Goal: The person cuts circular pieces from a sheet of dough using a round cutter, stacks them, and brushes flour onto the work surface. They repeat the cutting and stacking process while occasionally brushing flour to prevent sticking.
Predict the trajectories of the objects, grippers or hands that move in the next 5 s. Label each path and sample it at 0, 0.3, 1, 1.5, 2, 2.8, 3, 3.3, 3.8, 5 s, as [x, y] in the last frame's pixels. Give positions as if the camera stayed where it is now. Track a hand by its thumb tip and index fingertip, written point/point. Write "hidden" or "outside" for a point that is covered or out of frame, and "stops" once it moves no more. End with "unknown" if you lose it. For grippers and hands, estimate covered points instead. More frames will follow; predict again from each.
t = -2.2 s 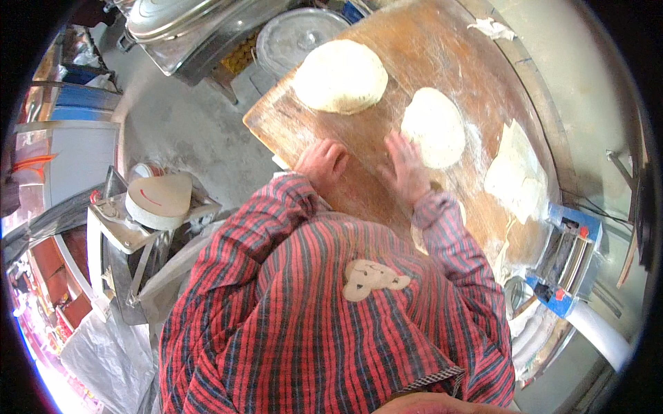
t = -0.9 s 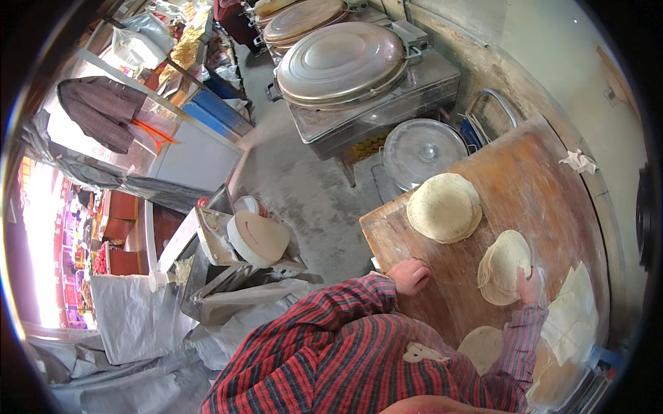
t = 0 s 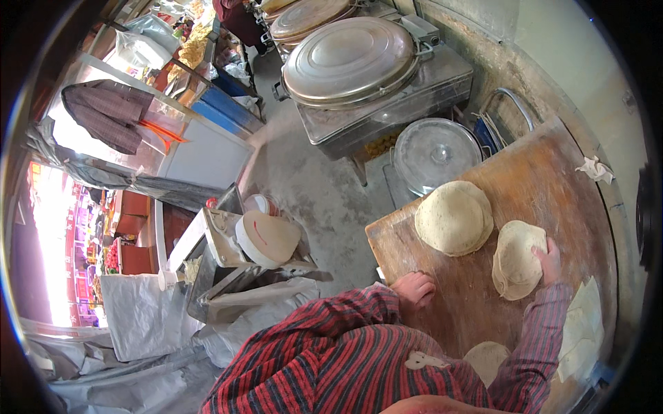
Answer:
stack of round dough wrappers: [519, 259] [516, 209] stops
stack of round dough wrappers: [486, 361] [486, 361] [486, 361] [482, 356] [483, 360] [483, 362] [483, 362] [483, 361] [481, 362] [470, 292]
left hand: [431, 295]/[432, 289] [427, 298]/[426, 294] [425, 284]/[425, 281] [476, 304]/[493, 278] [473, 317]/[496, 302] [476, 339]/[487, 328] [480, 337]/[488, 327] [479, 336]/[487, 328] [485, 340]/[489, 323] [458, 280]/[456, 257]
right hand: [533, 249]/[535, 239] [525, 193]/[526, 177] [494, 385]/[498, 384] [490, 363]/[497, 367] [486, 365]/[496, 365] [476, 370]/[484, 367] [475, 371]/[485, 369] [478, 372]/[487, 370] [495, 368]/[505, 369] [504, 306]/[524, 298]

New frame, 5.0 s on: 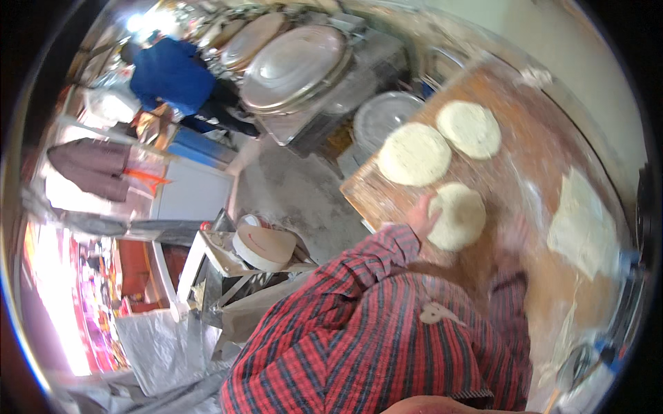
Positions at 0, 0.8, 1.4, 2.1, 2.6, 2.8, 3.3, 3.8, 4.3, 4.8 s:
stack of round dough wrappers: [455, 216] [453, 215] [449, 221] [460, 230] stops
round metal cutter with wooden handle: [576, 366] [576, 366] [576, 366] [576, 366] [571, 384] [574, 391] stops
bunch of dough scraps: [559, 347] [559, 347] [559, 347] [559, 347] [559, 347] [559, 347] [563, 324] [542, 315] [539, 336] [546, 326]
left hand: [440, 211]/[431, 192] [429, 202]/[422, 184] [428, 204]/[424, 190] [424, 194]/[417, 177] [451, 230]/[437, 211] [536, 281]/[546, 256] [552, 329]/[559, 310] [524, 351]/[541, 312] [525, 354]/[549, 316] [542, 333]/[558, 318]
right hand: [499, 227]/[514, 212] [478, 258]/[496, 245] [439, 180]/[446, 162] [543, 338]/[561, 349] [569, 398]/[572, 400] [566, 403]/[573, 407] [537, 343]/[557, 334] [539, 321]/[555, 302] [539, 342]/[561, 325] [566, 326]/[556, 308]

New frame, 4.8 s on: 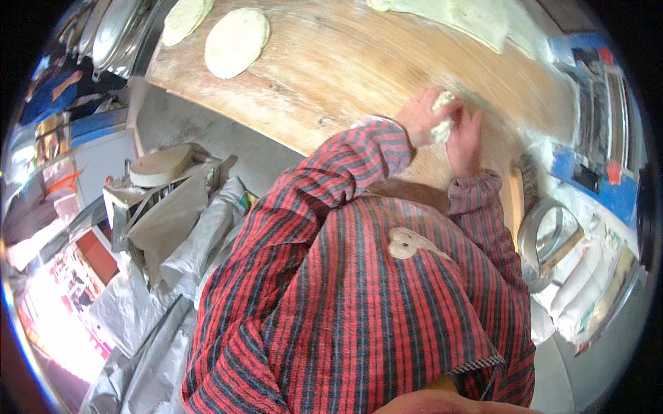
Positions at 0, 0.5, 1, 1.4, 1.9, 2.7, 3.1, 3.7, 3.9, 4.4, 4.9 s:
bunch of dough scraps: [442, 116] [350, 67] [183, 120] [110, 274] [119, 253] [119, 253] [119, 253] [119, 253] [119, 253] hidden hidden
left hand: [444, 130]/[457, 103] [382, 70]/[370, 54] [191, 105]/[184, 91] [109, 267]/[107, 266] [124, 233]/[128, 232] [310, 149]/[332, 164] [308, 144]/[327, 155] [157, 199]/[161, 207] [115, 276]/[120, 276] [219, 129]/[209, 108] [328, 71]/[316, 46]
right hand: [477, 112]/[450, 92] [397, 138]/[427, 103] [389, 98]/[388, 66] [383, 86]/[391, 58] [350, 90]/[362, 61] [335, 162]/[314, 128] [312, 170]/[307, 137] [332, 91]/[341, 61] [353, 81]/[355, 54] [311, 99]/[331, 72] [420, 67]/[456, 52]

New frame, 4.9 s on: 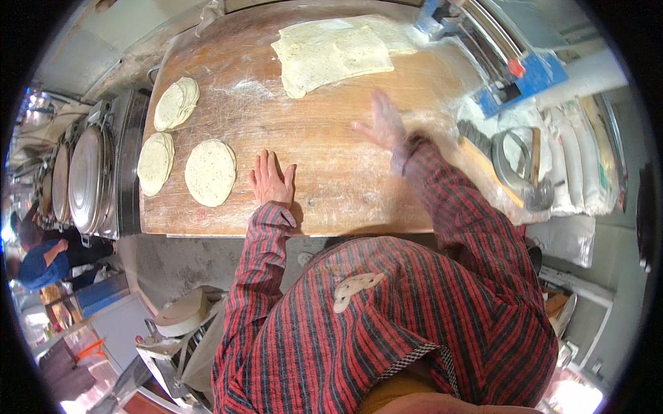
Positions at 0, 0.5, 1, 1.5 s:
folded sheet of dough: [334, 55] [334, 55] [353, 53] [349, 55]
right hand: [351, 124]/[367, 94] [351, 77]/[352, 56] [434, 51]/[433, 52] [357, 69]/[344, 70]

